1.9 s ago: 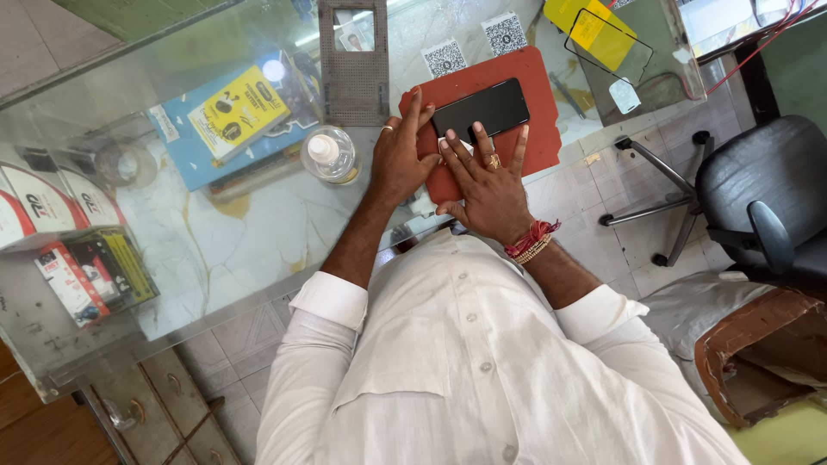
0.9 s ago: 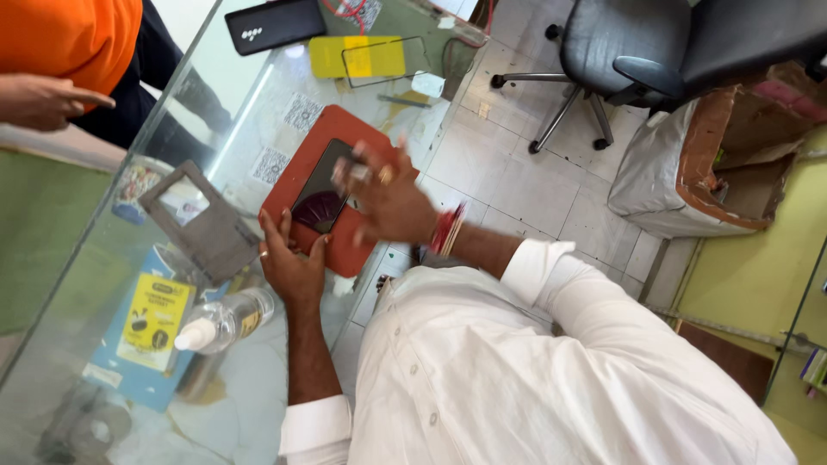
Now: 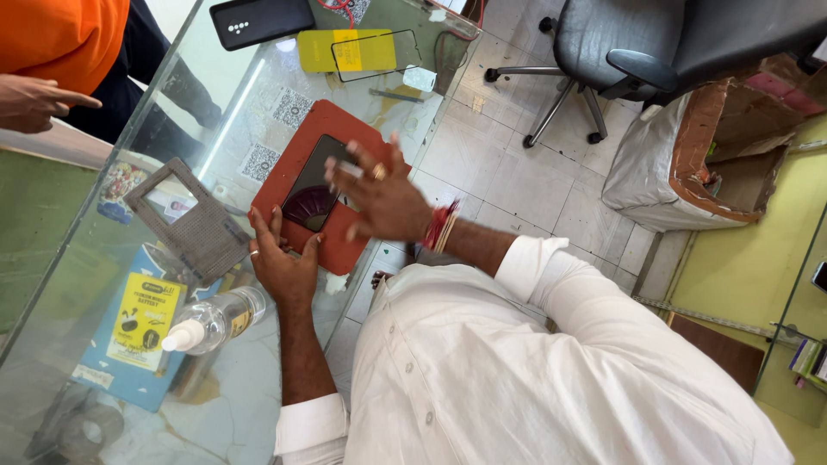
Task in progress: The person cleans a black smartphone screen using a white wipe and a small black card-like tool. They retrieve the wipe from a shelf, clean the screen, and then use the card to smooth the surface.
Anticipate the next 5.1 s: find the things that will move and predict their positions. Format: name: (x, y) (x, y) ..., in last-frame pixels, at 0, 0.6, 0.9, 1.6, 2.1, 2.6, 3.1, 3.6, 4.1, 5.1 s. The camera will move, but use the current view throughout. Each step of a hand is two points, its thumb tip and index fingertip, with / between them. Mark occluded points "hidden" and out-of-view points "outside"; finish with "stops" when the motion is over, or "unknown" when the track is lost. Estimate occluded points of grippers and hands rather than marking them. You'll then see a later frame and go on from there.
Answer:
crumpled white wipe: (349, 169) (325, 217) (300, 207) (340, 166) (316, 215) (319, 171) (332, 154) (351, 179) (326, 184) (326, 155)
right hand: (344, 237)/(331, 172) (334, 283)/(308, 223) (307, 273)/(281, 213) (350, 213)/(338, 153) (334, 282)/(305, 222) (323, 238)/(298, 174) (336, 205)/(329, 136) (344, 249)/(334, 183) (336, 264)/(323, 193) (328, 207)/(327, 156)

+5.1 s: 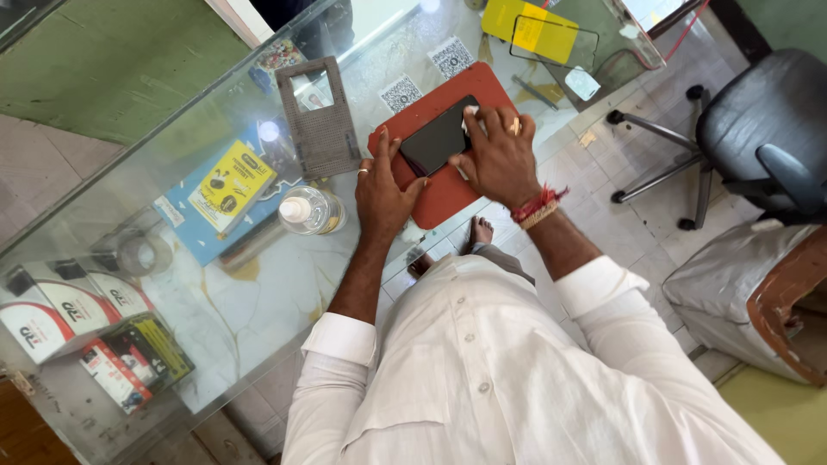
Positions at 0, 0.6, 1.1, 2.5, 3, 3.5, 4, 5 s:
crumpled white wipe: (470, 112) (482, 117) (479, 106) (495, 123) (441, 159) (493, 177) (546, 119) (535, 75)
left hand: (427, 185)/(382, 129) (426, 185)/(380, 129) (426, 183)/(385, 130) (425, 182)/(387, 132) (402, 189)/(383, 132) (403, 179)/(373, 135) (404, 235)/(410, 236) (448, 319)/(442, 318)
right hand: (447, 160)/(469, 114) (480, 111)/(480, 109) (481, 112)/(481, 111) (497, 127)/(498, 119) (447, 168)/(440, 160) (493, 171)/(483, 165) (551, 108)/(553, 102) (480, 155)/(465, 70)

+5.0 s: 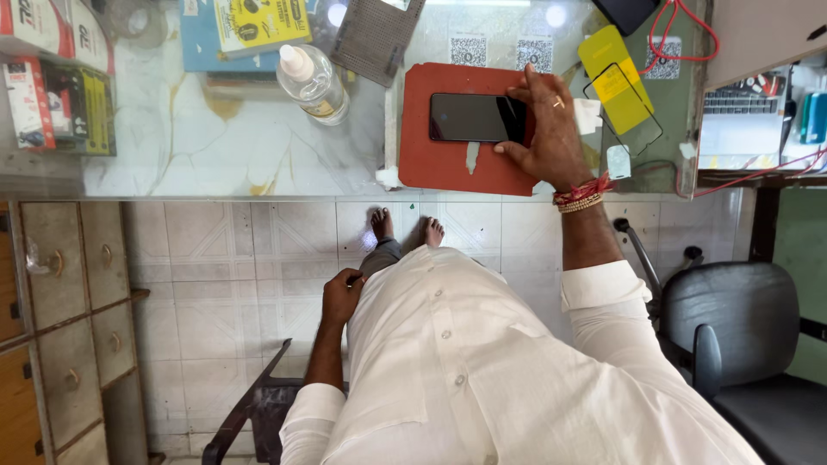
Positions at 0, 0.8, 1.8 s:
left hand: (366, 274)/(362, 270) (356, 284)/(354, 284) (229, 372)/(241, 359)
right hand: (492, 153)/(534, 64) (504, 144)/(545, 67) (241, 274)/(234, 263)

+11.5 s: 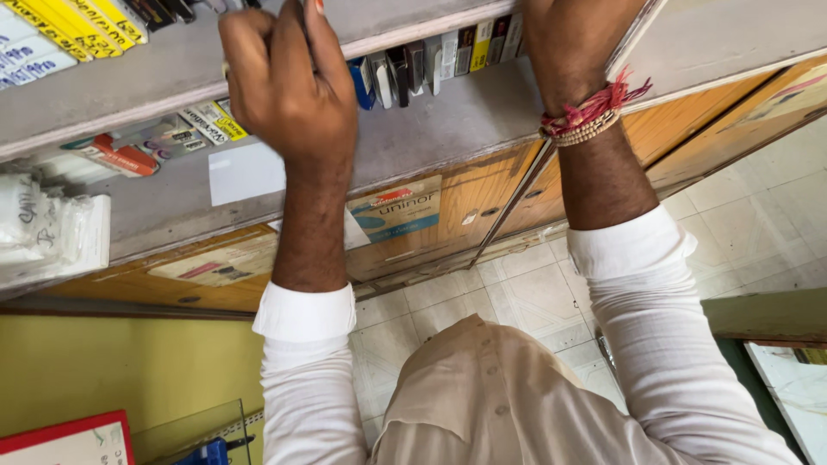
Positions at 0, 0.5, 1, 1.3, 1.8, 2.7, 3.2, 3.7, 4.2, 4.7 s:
flat packet with black header tab: hidden (298, 42) (288, 31) (288, 11) (287, 6) outside outside outside (279, 5) (233, 63)
left hand: (309, 5)/outside (307, 4)/(298, 18) (300, 14)/(294, 30) (299, 14)/(296, 29) (297, 7)/(293, 25) outside/(289, 25) (289, 1)/(285, 19) outside/(281, 15) outside (244, 123)/(215, 140)

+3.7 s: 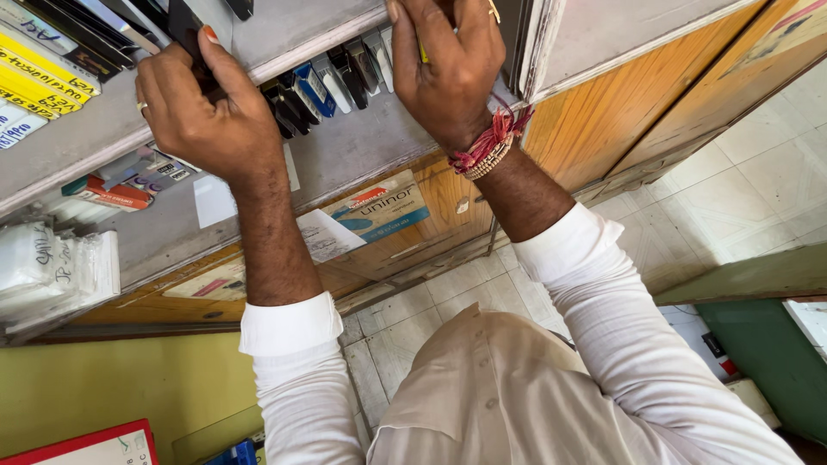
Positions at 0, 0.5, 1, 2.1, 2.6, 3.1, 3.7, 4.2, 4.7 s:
flat packet with black header tab: (196, 23) (217, 38) (174, 101) (663, 365) outside outside outside stops
flat white sleeve: hidden hidden (585, 26) outside outside outside outside outside outside
left hand: (201, 36)/(203, 50) (221, 22)/(202, 36) (172, 158)/(151, 176) (729, 345)/(741, 322) outside outside outside outside outside

